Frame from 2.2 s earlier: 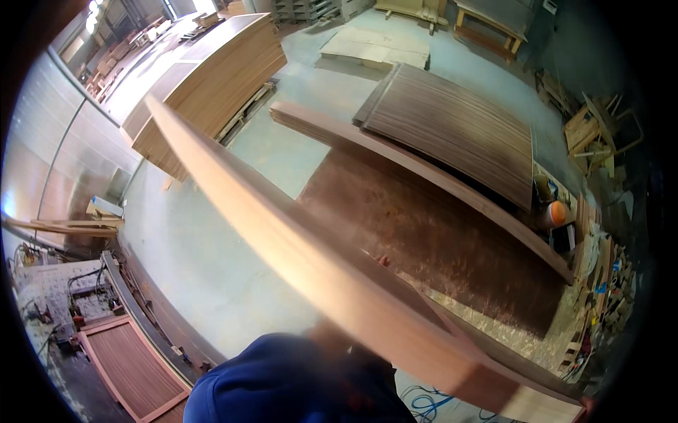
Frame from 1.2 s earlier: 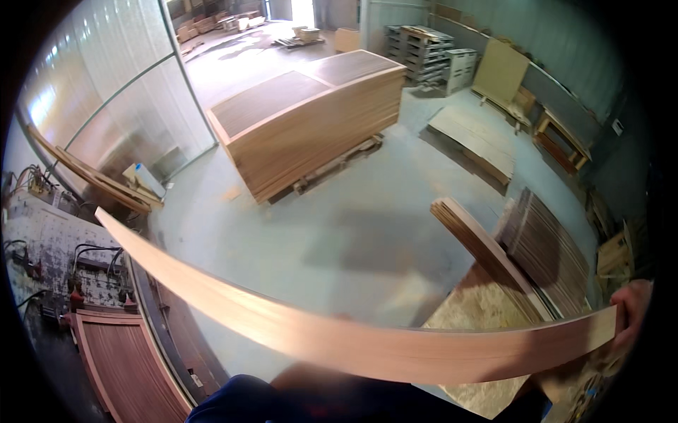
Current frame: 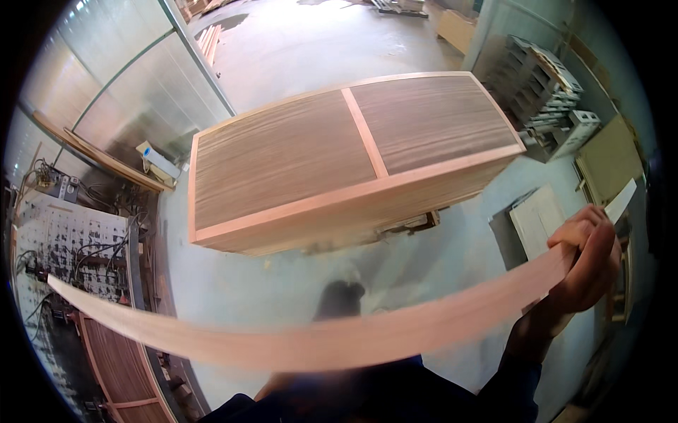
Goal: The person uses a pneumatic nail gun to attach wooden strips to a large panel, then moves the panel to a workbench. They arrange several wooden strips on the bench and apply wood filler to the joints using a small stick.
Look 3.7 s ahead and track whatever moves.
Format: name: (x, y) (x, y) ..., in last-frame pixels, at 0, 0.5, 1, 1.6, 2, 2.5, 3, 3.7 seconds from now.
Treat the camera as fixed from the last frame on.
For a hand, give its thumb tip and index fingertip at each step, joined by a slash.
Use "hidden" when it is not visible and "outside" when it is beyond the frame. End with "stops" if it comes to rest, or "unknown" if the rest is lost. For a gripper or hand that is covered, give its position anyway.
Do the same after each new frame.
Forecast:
framed wooden door panel: (328, 344) (335, 180) (334, 193) (349, 178) (353, 179) (365, 176) (355, 175) (360, 180)
left hand: (291, 299)/(305, 294) (299, 284)/(308, 278) (294, 284)/(305, 280) (319, 264)/(322, 274) (305, 267)/(309, 273) (305, 267)/(306, 269) (277, 265)/(276, 269) (276, 264)/(271, 268)
right hand: (589, 222)/(567, 237) (435, 53)/(446, 71) (420, 100)/(419, 99) (441, 94)/(442, 89) (526, 164)/(537, 169) (525, 164)/(533, 171) (528, 176)/(533, 185) (529, 186)/(524, 190)

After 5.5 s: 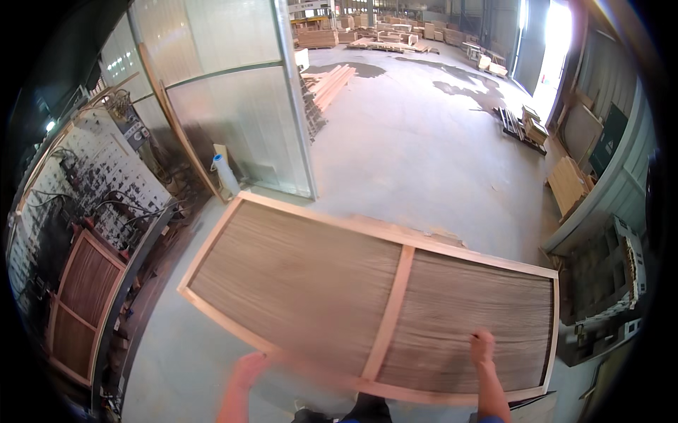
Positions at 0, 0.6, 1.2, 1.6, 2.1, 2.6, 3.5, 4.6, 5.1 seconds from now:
right hand: (477, 339)/(477, 339) (266, 379)/(265, 375) (169, 380)/(173, 378) (149, 353)/(151, 351) (116, 375)/(117, 374) (114, 417)/(116, 416) unknown

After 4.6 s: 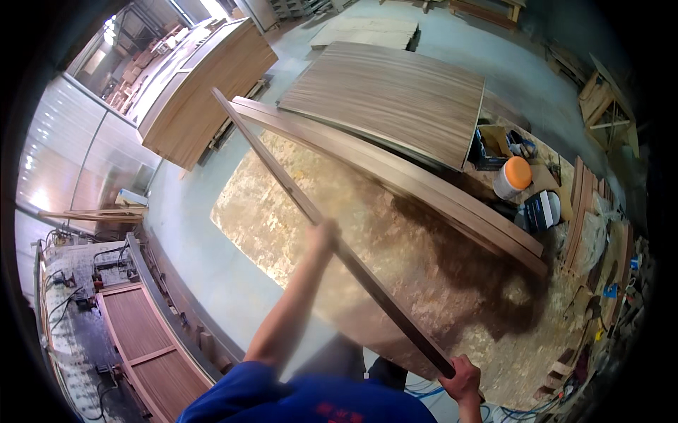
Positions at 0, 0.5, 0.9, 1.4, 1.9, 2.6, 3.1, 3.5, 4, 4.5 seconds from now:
long grooved wooden strip: (339, 249) (238, 157) (409, 334) (374, 314) (298, 257) stops
long pale wooden strip: hidden hidden hidden (431, 199) (431, 199) (380, 171) (368, 175) (364, 161) (350, 178) (369, 199)
left hand: (334, 220)/(332, 221) (267, 157)/(275, 137) (314, 295)/(327, 291) (307, 275)/(312, 271) (331, 332)/(335, 314) (401, 186)/(397, 188) (373, 176)/(377, 188) (384, 176)/(382, 189) (401, 208)/(401, 214) (381, 268)/(382, 270)
right hand: (441, 374)/(447, 365) (327, 280)/(364, 242) (446, 338)/(440, 337) (426, 337)/(425, 342) (533, 260)/(548, 252) (538, 258)/(543, 262) (524, 285)/(535, 258) (520, 274)/(524, 261) (531, 300)/(536, 295) (528, 294)/(535, 284)

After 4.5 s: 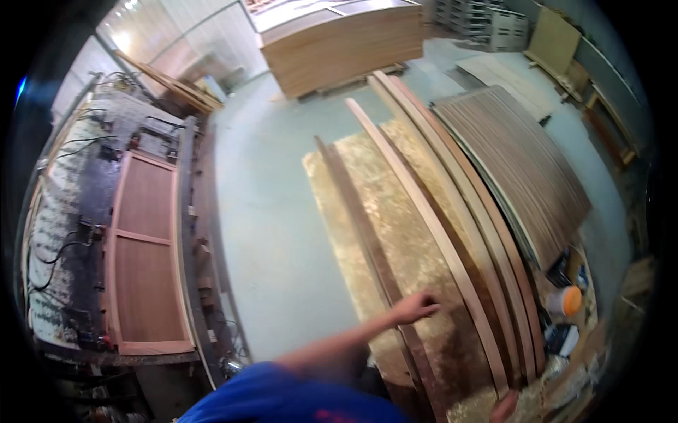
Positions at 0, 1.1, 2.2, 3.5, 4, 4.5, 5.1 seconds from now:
long pale wooden strip: (445, 238) (426, 221) (492, 204) stops
long grooved wooden strip: (169, 85) (169, 85) (169, 85) (169, 85) (169, 85) (162, 91) (167, 71)
left hand: (432, 308)/(428, 308) (218, 276)/(246, 298) (114, 108)/(132, 105) (143, 45)/(148, 42) (161, 40)/(162, 42) (165, 84)/(163, 89) (170, 65)/(171, 64)
right hand: (504, 389)/(513, 384) (437, 250)/(449, 240) (417, 198)/(418, 192) (240, 98)/(244, 99) (224, 78)/(225, 80) (202, 84)/(203, 85) (186, 91)/(187, 93)

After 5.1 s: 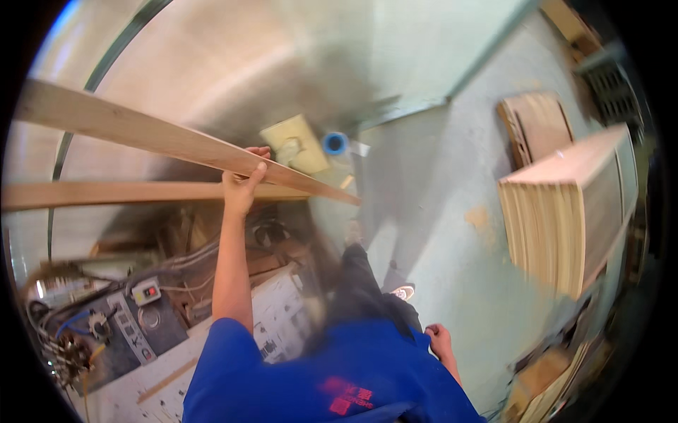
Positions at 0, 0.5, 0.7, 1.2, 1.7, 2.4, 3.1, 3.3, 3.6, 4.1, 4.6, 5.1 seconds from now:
long grooved wooden strip: (228, 157) (584, 329) (541, 393) (504, 409) (505, 409) outside outside outside outside outside outside outside
left hand: (264, 163)/(260, 149) (581, 359)/(590, 345) (535, 405)/(545, 396) (503, 401)/(505, 403) (516, 385)/(520, 380) (517, 401)/(517, 404) outside outside (515, 421)/outside outside outside outside/(524, 422)
right hand: (427, 331)/(427, 330) (544, 388)/(554, 384) unknown

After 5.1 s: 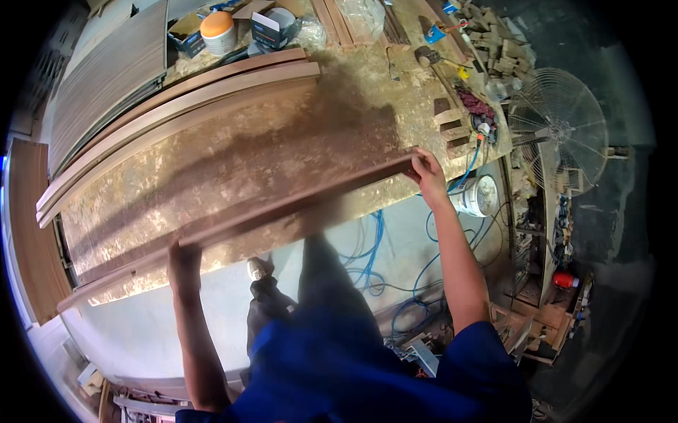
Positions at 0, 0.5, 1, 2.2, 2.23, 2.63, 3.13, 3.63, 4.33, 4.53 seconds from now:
long grooved wooden strip: (172, 227) (172, 227) (172, 227) (259, 226) (257, 227) (244, 236) (232, 295) (280, 241) (282, 232) (276, 244)
long grooved wooden strip: (249, 215) (225, 191) (148, 270) (260, 173) stops
left hand: (178, 244)/(185, 242) (173, 196)/(184, 193) (83, 264)/(84, 250) (295, 242)/(289, 242) (299, 245)/(294, 245) (299, 213)/(301, 201) (195, 327)/(205, 286) (263, 221)/(266, 217) (243, 218)/(254, 232) (244, 229)/(250, 239)
right hand: (415, 160)/(413, 150) (413, 131)/(411, 121) (330, 327)/(312, 244) (415, 151)/(411, 138) (414, 160)/(409, 147) (440, 178)/(438, 163) (564, 214)/(570, 169) (436, 172)/(435, 165) (427, 170)/(428, 158) (427, 175)/(428, 169)

